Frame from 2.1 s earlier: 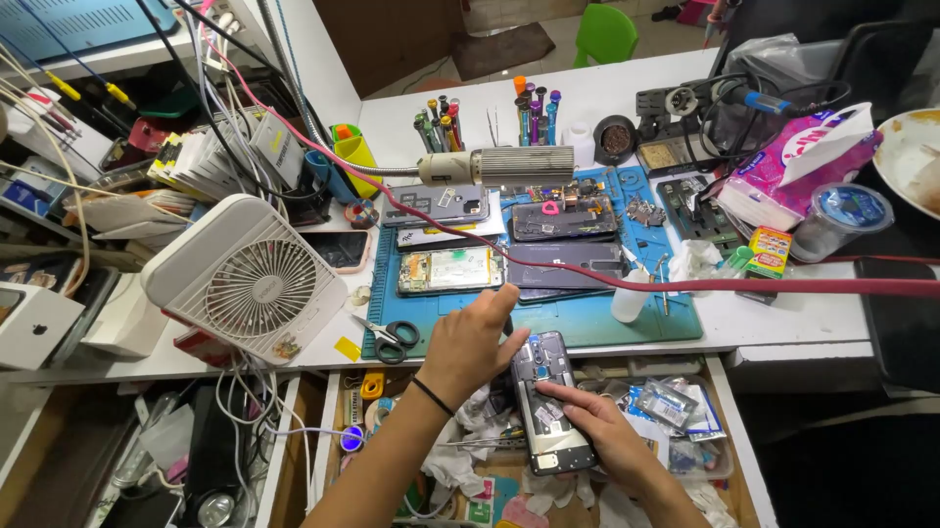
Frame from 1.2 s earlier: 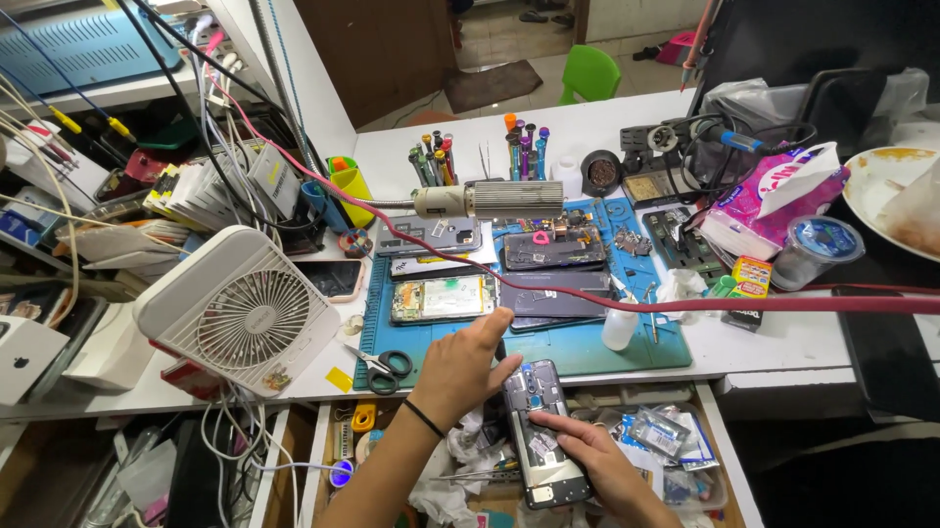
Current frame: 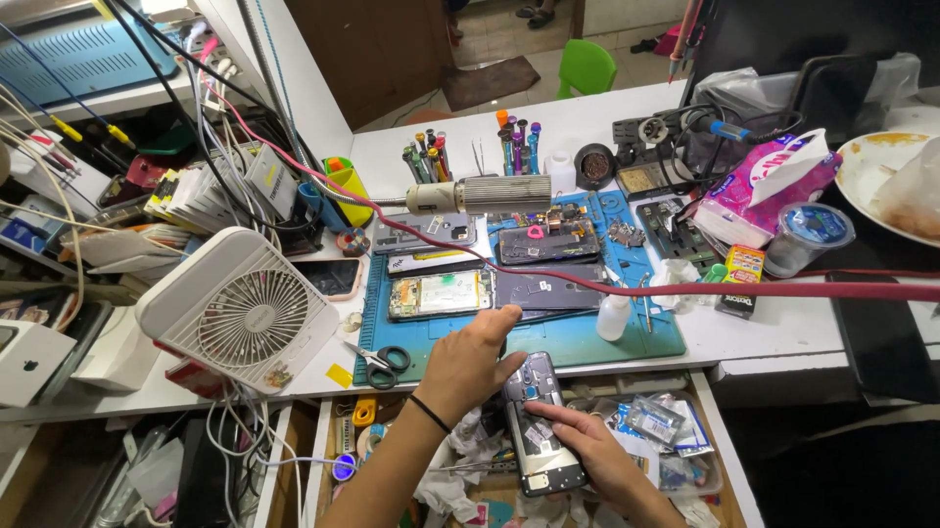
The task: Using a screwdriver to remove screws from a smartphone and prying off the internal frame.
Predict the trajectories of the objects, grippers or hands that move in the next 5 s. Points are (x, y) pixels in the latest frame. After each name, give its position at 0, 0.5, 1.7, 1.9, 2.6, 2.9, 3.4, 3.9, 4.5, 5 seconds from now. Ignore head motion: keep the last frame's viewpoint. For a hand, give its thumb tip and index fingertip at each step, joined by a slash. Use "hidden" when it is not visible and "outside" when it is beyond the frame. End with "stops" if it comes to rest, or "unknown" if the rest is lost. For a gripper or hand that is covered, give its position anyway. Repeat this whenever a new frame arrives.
dark precision screwdriver: (502, 345) (499, 342) (504, 368) (505, 370) (506, 369) (510, 369) (490, 313) (486, 268) (456, 305) (524, 348)
left hand: (522, 356)/(516, 316) (511, 352)/(514, 321) (474, 360)/(484, 367) (480, 361)/(484, 376) (481, 361)/(487, 374) (490, 358)/(490, 372) (464, 328)/(478, 329) (503, 291)/(507, 280) (468, 302)/(475, 301) (543, 347)/(531, 338)

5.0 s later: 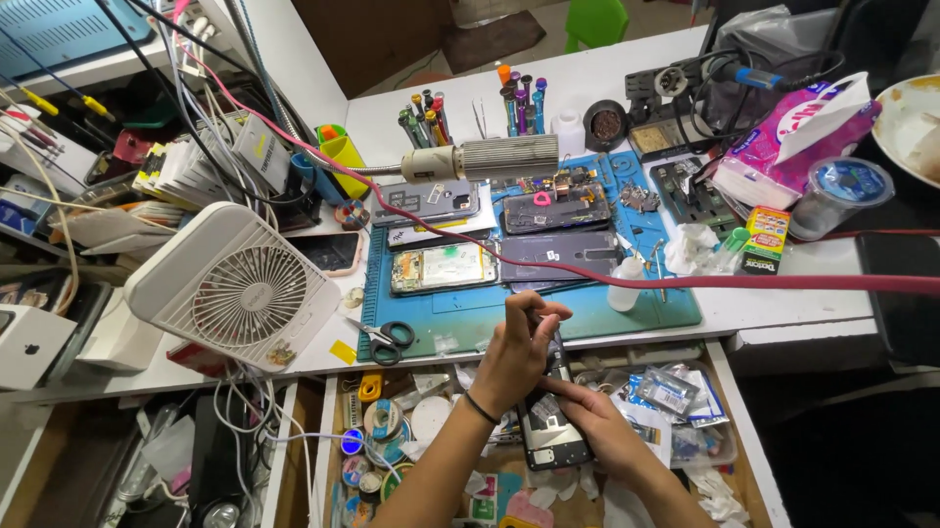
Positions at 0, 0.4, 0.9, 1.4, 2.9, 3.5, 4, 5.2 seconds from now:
dark precision screwdriver: (533, 321) (539, 324) (542, 339) (518, 338) (559, 353) (536, 333) (534, 334) (525, 333)
left hand: (553, 320)/(540, 312) (559, 324)/(546, 313) (559, 338)/(547, 327) (538, 336)/(524, 327) (549, 352)/(565, 328) (569, 328)/(526, 317) (559, 337)/(541, 301) (541, 330)/(540, 302)
right hand: (558, 400)/(534, 378) (560, 401)/(536, 380) (560, 401)/(538, 383) (563, 383)/(547, 396) (552, 393)/(557, 418) (553, 386)/(562, 414) (553, 384)/(564, 415) (552, 388)/(556, 410)

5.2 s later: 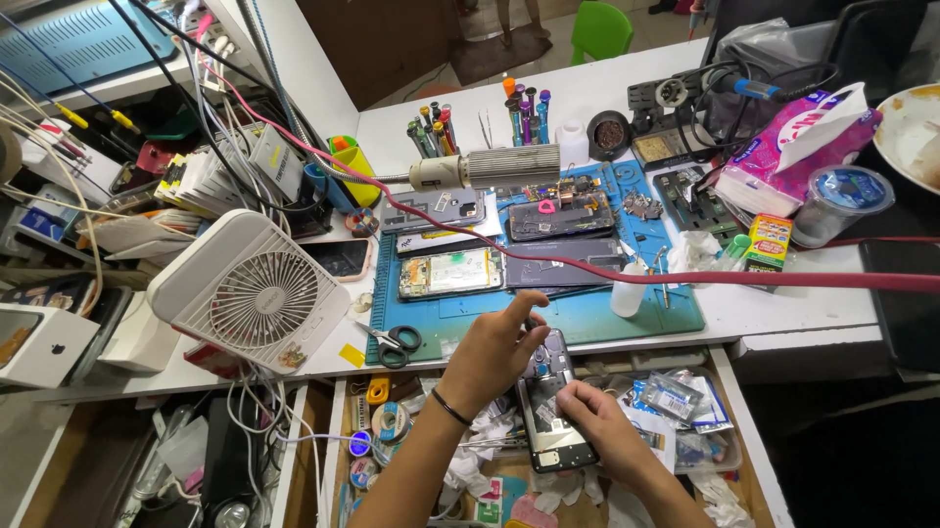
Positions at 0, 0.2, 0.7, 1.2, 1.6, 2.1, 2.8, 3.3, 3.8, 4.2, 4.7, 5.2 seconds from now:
dark precision screwdriver: (529, 336) (523, 337) (530, 352) (541, 341) (565, 355) (567, 368) (581, 354) (578, 348) (577, 345) (580, 347) (556, 332) (549, 321)
left hand: (545, 334)/(543, 306) (545, 348)/(539, 323) (552, 370)/(550, 349) (558, 348)/(557, 323) (562, 357)/(563, 335) (571, 358)/(559, 348) (585, 352)/(582, 334) (602, 356)/(595, 312) (592, 348)/(586, 314) (591, 356)/(596, 322) (563, 343)/(576, 311) (561, 320)/(567, 289)

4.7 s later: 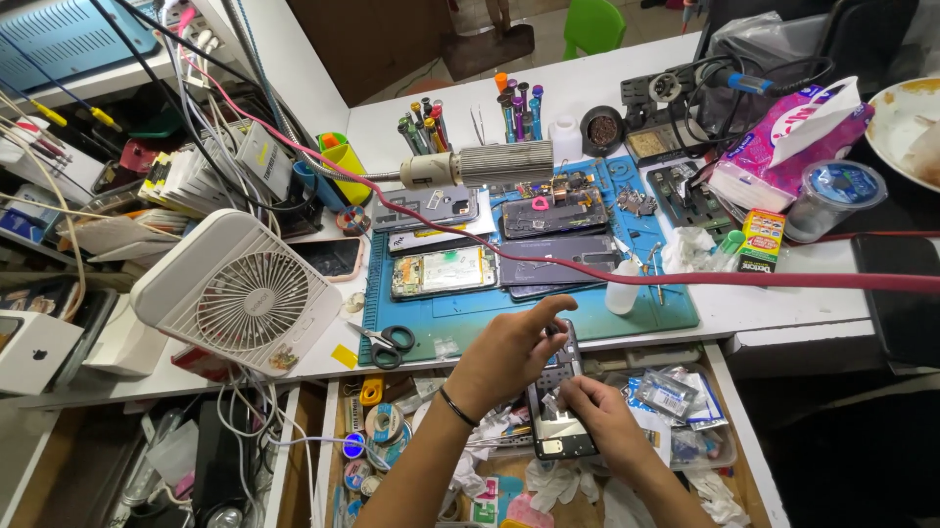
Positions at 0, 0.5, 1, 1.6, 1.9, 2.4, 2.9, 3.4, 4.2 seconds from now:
dark precision screwdriver: (552, 331) (545, 320) (559, 313) (561, 314) (561, 313) (565, 309) (561, 326) (560, 322) (533, 296)
left hand: (560, 342)/(572, 310) (557, 319)/(563, 288) (565, 315)/(571, 288) (566, 312)/(571, 290) (567, 312)/(568, 289) (594, 302)/(575, 266) (582, 326)/(569, 296) (567, 313)/(568, 279) (534, 310)/(542, 288)

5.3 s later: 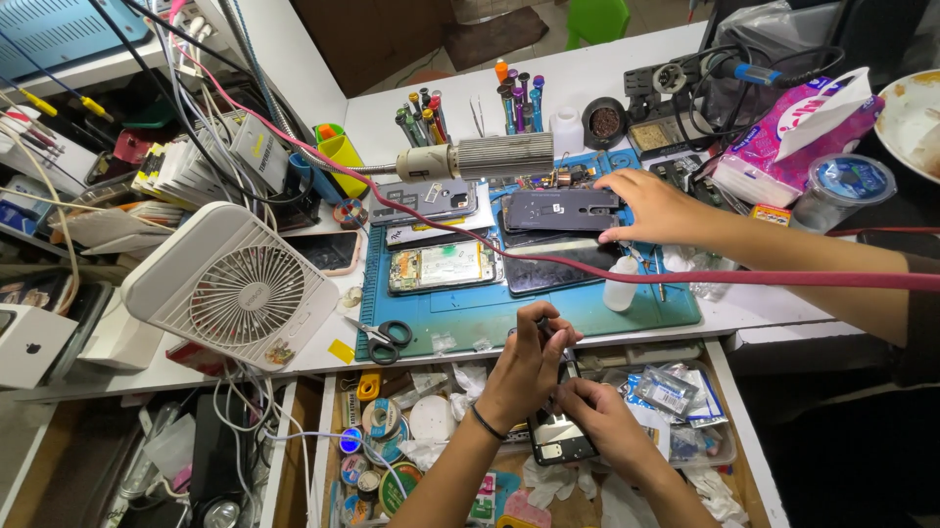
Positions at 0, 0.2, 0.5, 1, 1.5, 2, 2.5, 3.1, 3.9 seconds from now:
dark precision screwdriver: (555, 339) (557, 340) (554, 341) (555, 344) (563, 352) (563, 353) (565, 354) (557, 350) (575, 372)
left hand: (565, 335)/(554, 318) (567, 337)/(556, 320) (566, 346)/(558, 323) (560, 345)/(554, 326) (571, 349)/(561, 333) (566, 355)/(562, 332) (568, 356)/(567, 333) (563, 349)/(560, 329) (557, 379)/(587, 355)

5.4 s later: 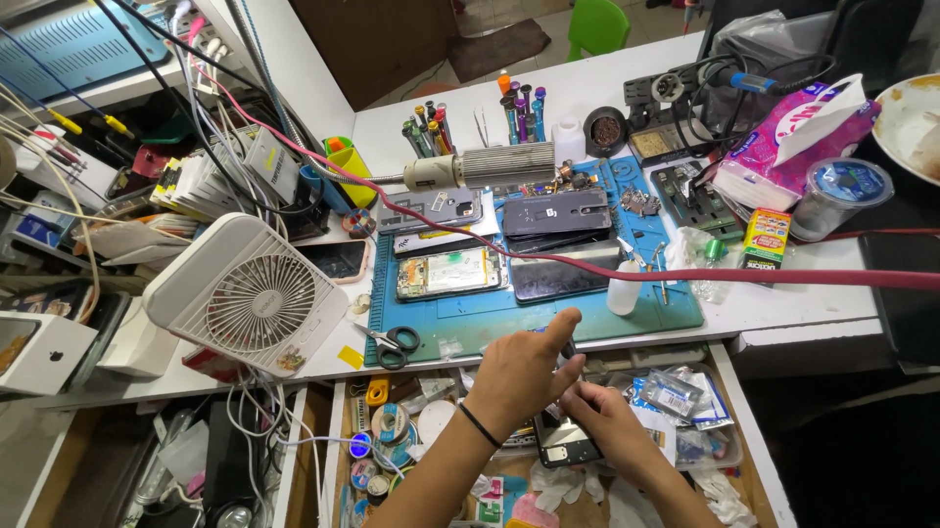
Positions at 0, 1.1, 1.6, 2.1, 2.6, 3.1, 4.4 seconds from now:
left hand: (578, 359)/(571, 323) (576, 354)/(589, 332) (574, 351)/(581, 320) (575, 350)/(585, 324) (573, 349)/(581, 318) (570, 356)/(552, 355) (544, 231)/(535, 226)

